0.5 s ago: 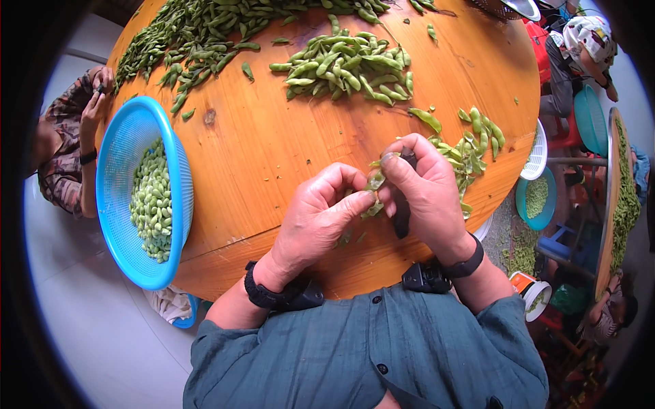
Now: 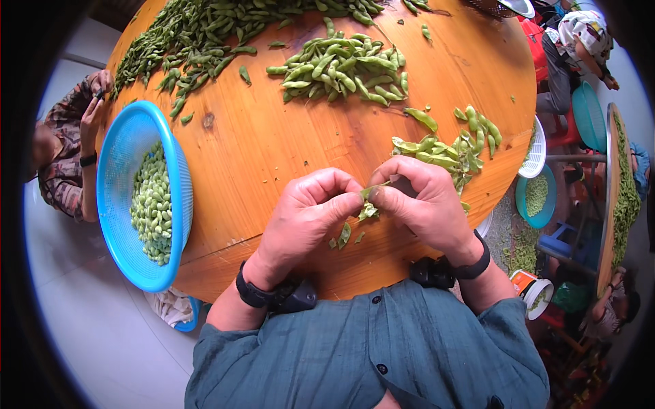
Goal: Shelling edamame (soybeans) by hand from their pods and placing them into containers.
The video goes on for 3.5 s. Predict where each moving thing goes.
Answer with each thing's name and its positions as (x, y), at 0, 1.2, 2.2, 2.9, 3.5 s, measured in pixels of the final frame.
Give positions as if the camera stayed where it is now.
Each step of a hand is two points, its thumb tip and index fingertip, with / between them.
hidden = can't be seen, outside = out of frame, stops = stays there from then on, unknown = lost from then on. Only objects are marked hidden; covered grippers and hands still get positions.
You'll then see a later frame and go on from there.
green edamame pod: (370, 191) (354, 222) (347, 200) (360, 187) (356, 172)
left hand: (359, 195)/(360, 196) (329, 168)/(341, 172) (339, 184)/(351, 202) (351, 196)/(356, 193) (281, 104)/(293, 105)
right hand: (371, 193)/(372, 190) (354, 228)/(356, 214) (357, 204)/(371, 205) (361, 210)/(378, 207) (367, 217)/(368, 189)

